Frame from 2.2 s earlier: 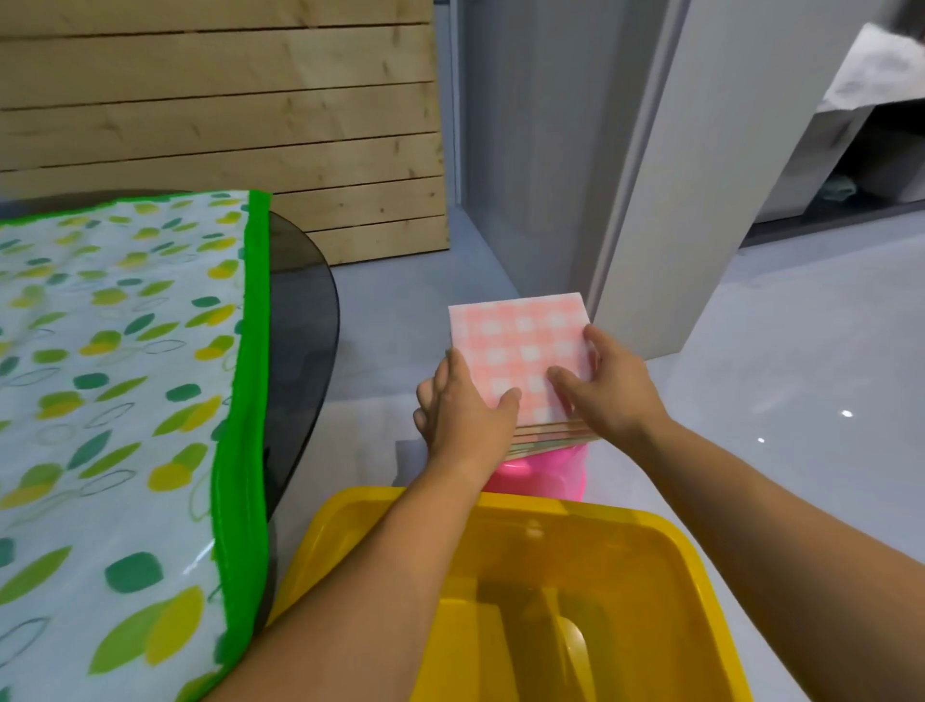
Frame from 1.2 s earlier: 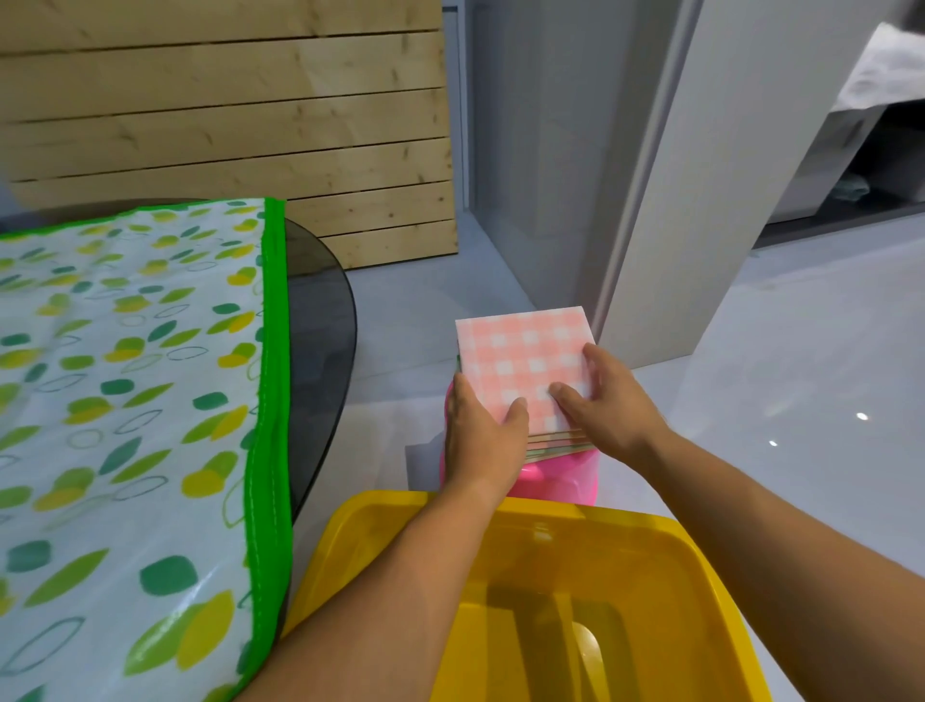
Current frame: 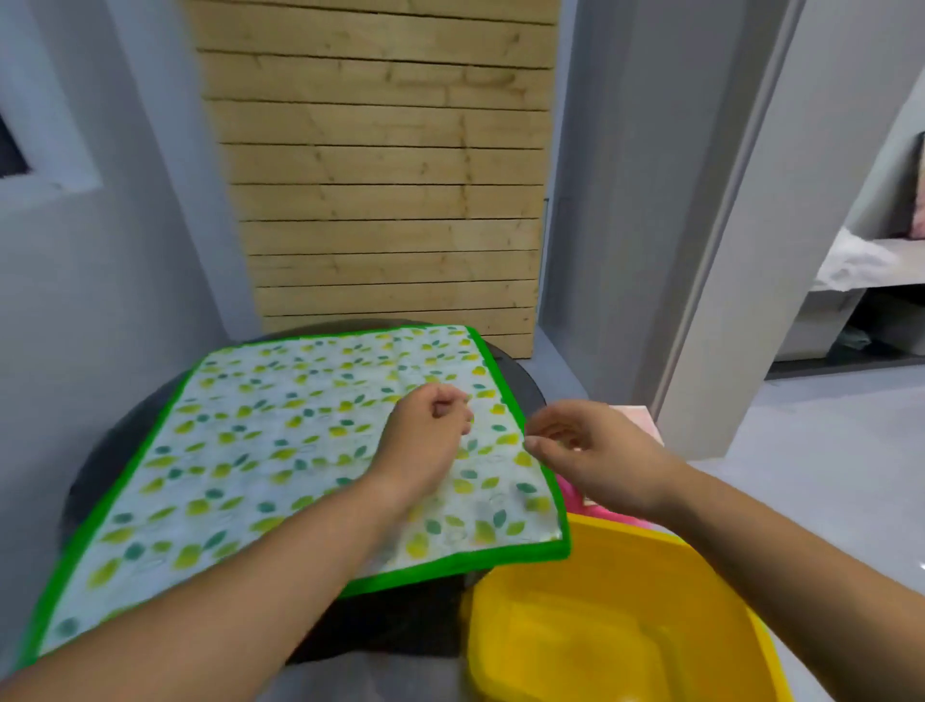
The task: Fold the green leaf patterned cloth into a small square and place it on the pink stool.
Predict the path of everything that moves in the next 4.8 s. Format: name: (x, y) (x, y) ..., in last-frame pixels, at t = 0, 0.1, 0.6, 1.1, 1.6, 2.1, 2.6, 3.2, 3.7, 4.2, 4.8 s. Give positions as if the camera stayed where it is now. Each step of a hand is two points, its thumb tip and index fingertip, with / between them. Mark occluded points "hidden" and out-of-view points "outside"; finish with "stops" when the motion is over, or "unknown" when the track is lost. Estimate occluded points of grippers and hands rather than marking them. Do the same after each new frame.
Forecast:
green leaf patterned cloth: (318, 427) (318, 427) (318, 427) (318, 427) (356, 432) (348, 433) (335, 409) (353, 410) (338, 406) stops
left hand: (464, 402)/(473, 400) (401, 450)/(410, 450) (276, 620)/(303, 557) (275, 622)/(297, 557) (275, 607)/(293, 550) (249, 575)/(263, 549) (255, 392)/(254, 400) (306, 386)/(295, 394) (308, 384)/(298, 390) (308, 390)/(315, 371) (222, 455)/(228, 423)
right hand: (523, 435)/(520, 428) (446, 475)/(446, 456) (332, 612)/(335, 561) (331, 607)/(336, 575) (332, 577)/(337, 582) (323, 529)/(332, 545) (349, 393)/(355, 399) (367, 381)/(373, 389) (321, 405)/(342, 398) (314, 447)/(339, 416) (313, 448)/(340, 413)

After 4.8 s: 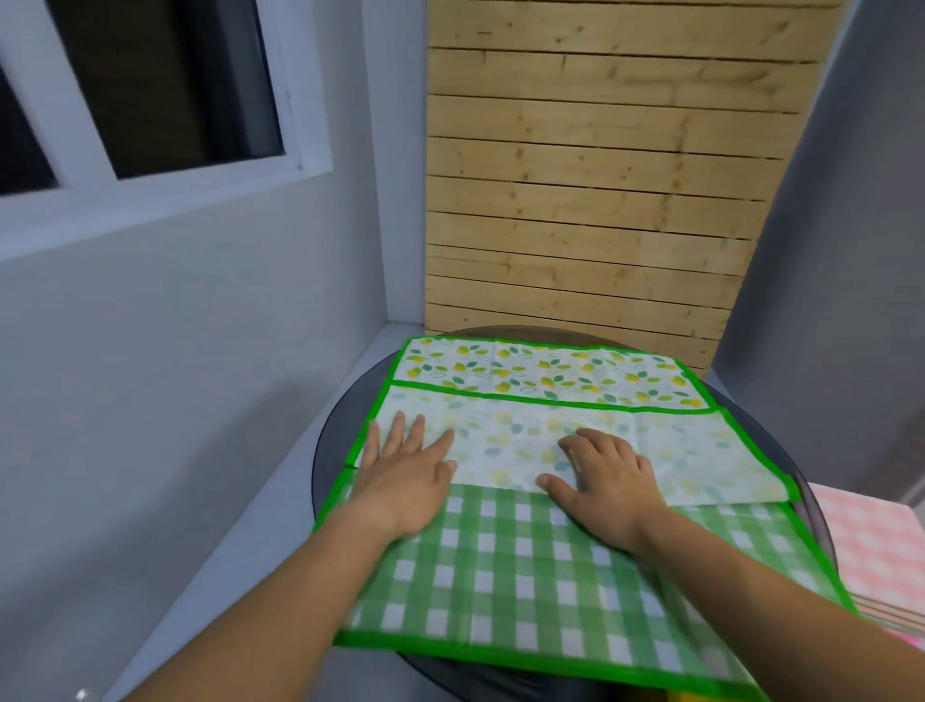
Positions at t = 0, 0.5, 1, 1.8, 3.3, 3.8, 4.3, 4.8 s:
green leaf patterned cloth: (549, 423) (549, 423) (549, 423) (534, 427) (574, 436) (561, 440) (558, 441) (554, 444)
left hand: (449, 454)/(449, 419) (438, 443)/(465, 398) (533, 454)/(523, 416) (544, 416)/(525, 380) (575, 444)/(574, 381) (546, 488)/(563, 461) (545, 488)/(563, 467) (548, 467)/(563, 470)
right hand: (541, 471)/(559, 436) (538, 470)/(556, 435) (575, 477)/(585, 435) (603, 352)/(606, 354) (620, 444)/(629, 445) (616, 505)/(617, 510) (611, 491)/(614, 497) (562, 439)/(569, 405)

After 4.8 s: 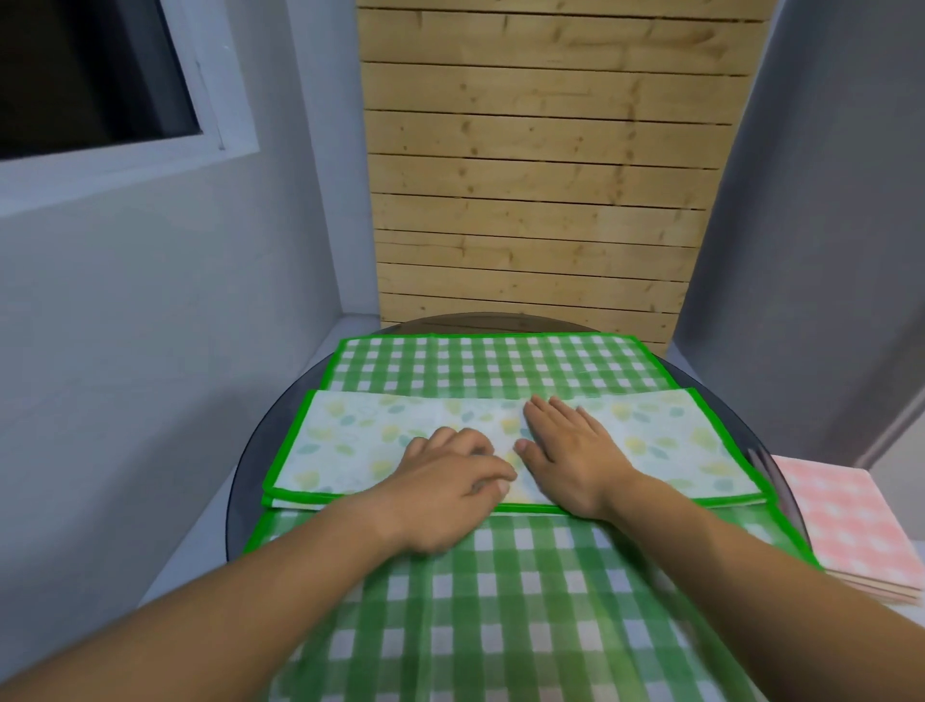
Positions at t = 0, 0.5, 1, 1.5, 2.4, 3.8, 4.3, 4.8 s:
green leaf patterned cloth: (506, 446) (506, 446) (506, 446) (506, 446) (521, 452) (510, 507) (510, 507) (524, 522)
left hand: (503, 475)/(521, 475) (506, 426)/(483, 388) (392, 415)/(342, 392) (495, 429)/(483, 391) (477, 415)/(470, 408) (514, 660)/(526, 550) (514, 676)/(519, 557) (510, 647)/(521, 542)
right hand: (519, 438)/(526, 399) (533, 431)/(537, 392) (531, 432)/(535, 392) (527, 435)/(533, 397) (561, 449)/(567, 429) outside outside outside

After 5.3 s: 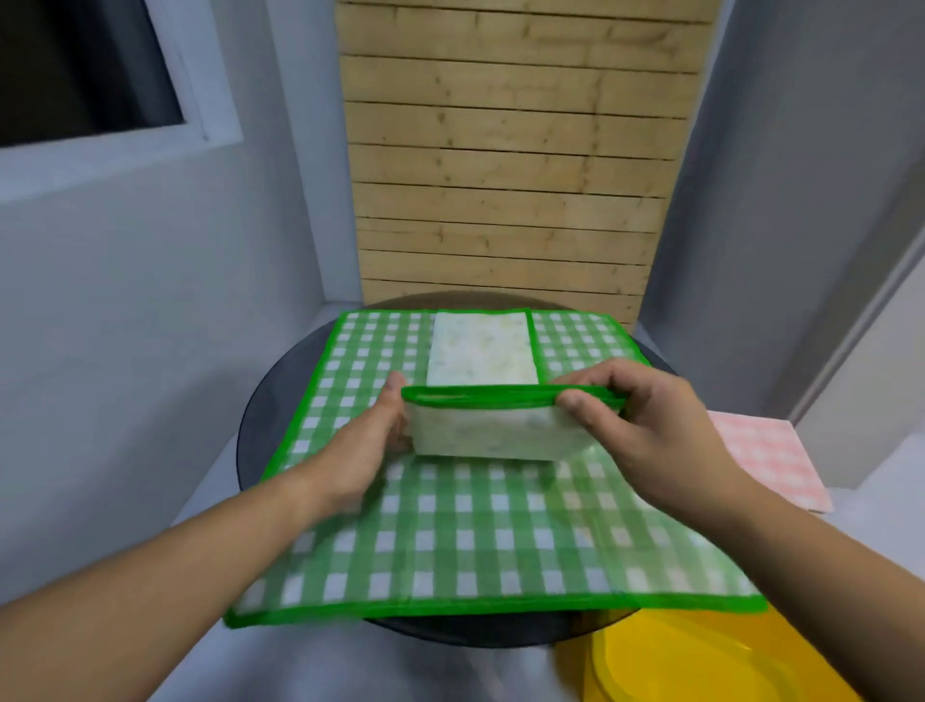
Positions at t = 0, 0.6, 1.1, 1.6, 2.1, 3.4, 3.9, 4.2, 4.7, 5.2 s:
green leaf patterned cloth: (488, 391) (490, 377) (495, 401) (497, 398) (497, 398) (497, 398) (498, 396) (499, 392) (509, 386) (502, 379)
left hand: (396, 365)/(456, 416) (447, 424)/(449, 402) (451, 453)/(439, 430) (484, 468)/(478, 417) (489, 475)/(490, 420) (482, 497)/(482, 423) (482, 504)/(479, 411) (478, 502)/(467, 388) (452, 414)/(462, 401) (457, 404)/(450, 407)
right hand: (563, 393)/(558, 401) (531, 379)/(555, 364) (540, 429)/(549, 382) (500, 462)/(527, 423) (497, 469)/(534, 431) (531, 499)/(531, 469) (533, 466)/(531, 470) (552, 430)/(542, 435) (561, 327)/(558, 338) (551, 404)/(571, 362)

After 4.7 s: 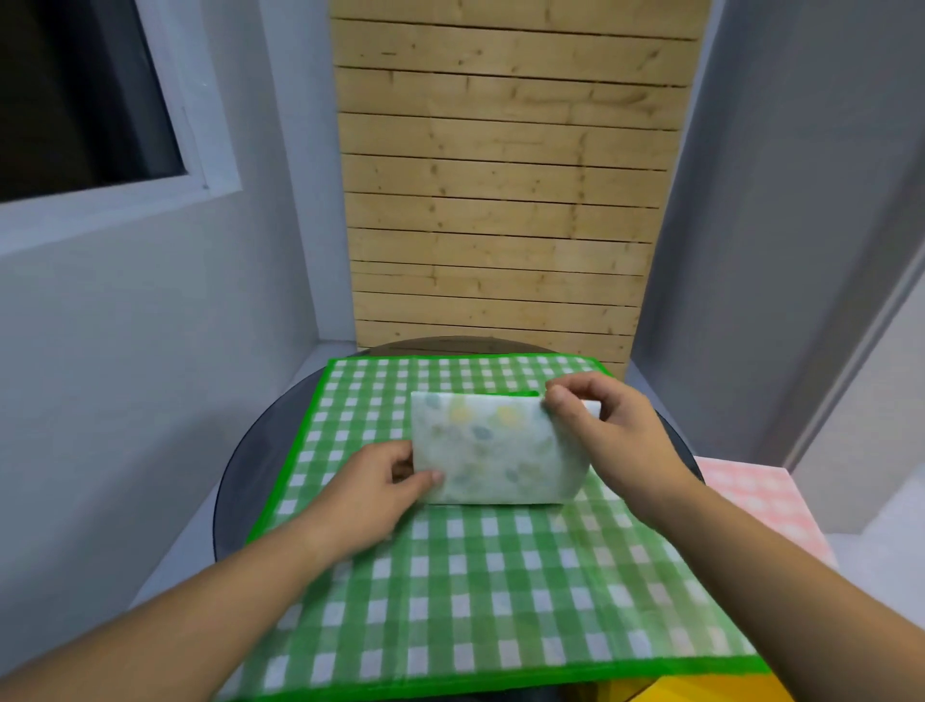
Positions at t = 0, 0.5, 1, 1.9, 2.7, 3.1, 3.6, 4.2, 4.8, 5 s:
green leaf patterned cloth: (497, 446) (491, 435) (488, 450) (487, 454) (487, 454) (487, 454) (491, 451) (491, 446) (715, 488) (849, 520)
left hand: (439, 475)/(449, 461) (444, 463)/(437, 466) (472, 475)/(452, 430) (458, 483)/(456, 440) (479, 440)/(477, 405) (482, 447)/(477, 409) (448, 421)/(426, 387) (444, 446)/(433, 435) (639, 481)/(644, 463) (755, 507)/(773, 490)
right hand: (547, 390)/(545, 401) (541, 462)/(560, 417) (518, 476)/(531, 455) (542, 486)/(537, 457) (497, 442)/(496, 408) (498, 443)/(518, 402) (532, 421)/(548, 397) (541, 446)/(552, 436) (779, 489)/(776, 478) outside/(921, 504)

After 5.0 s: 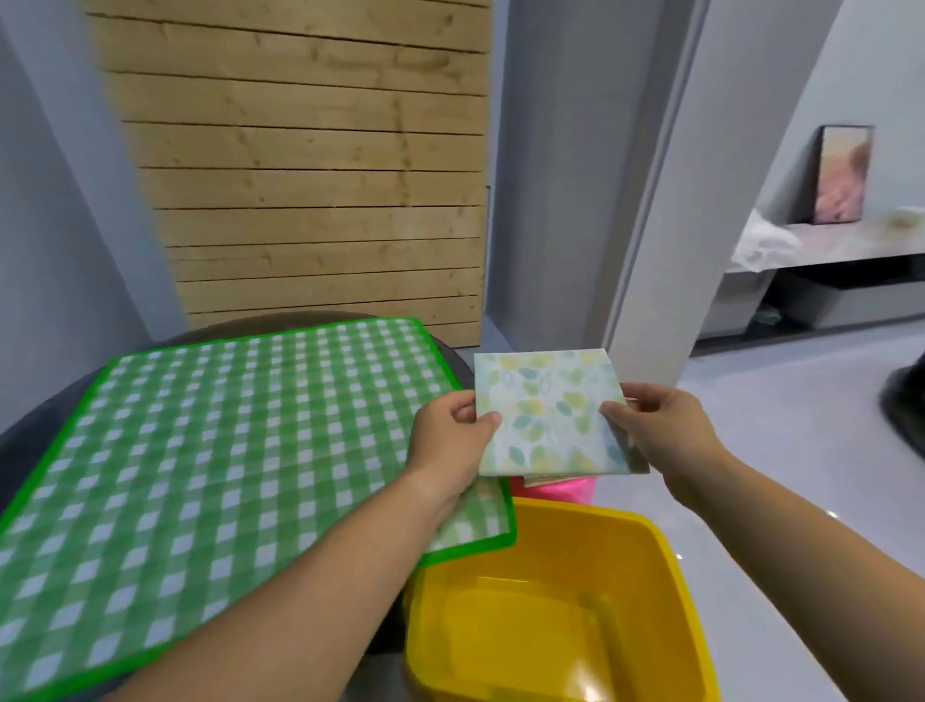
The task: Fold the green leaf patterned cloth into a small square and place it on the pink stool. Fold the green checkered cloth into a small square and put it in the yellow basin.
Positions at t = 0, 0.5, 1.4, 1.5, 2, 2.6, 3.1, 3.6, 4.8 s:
green leaf patterned cloth: (552, 412) (603, 423) (556, 420) (557, 419) (557, 419) (566, 410) stops
green checkered cloth: (238, 441) (238, 441) (238, 441) (238, 441) (238, 441) (238, 441) (238, 441) (238, 441) (171, 486)
left hand: (493, 418)/(499, 401) (567, 433)/(572, 418) (537, 429)/(522, 417) (538, 426)/(523, 415) (540, 430)/(523, 415) (564, 400)/(535, 392) (404, 423)/(404, 414) (202, 663)/(231, 569) (149, 655)/(149, 652)
right hand: (609, 397)/(608, 390) (640, 410)/(641, 401) (583, 416)/(592, 407) (584, 415)/(592, 405) (583, 416)/(593, 406) (614, 397)/(621, 392) (467, 409)/(467, 400) (250, 621)/(252, 575) (227, 628)/(243, 631)

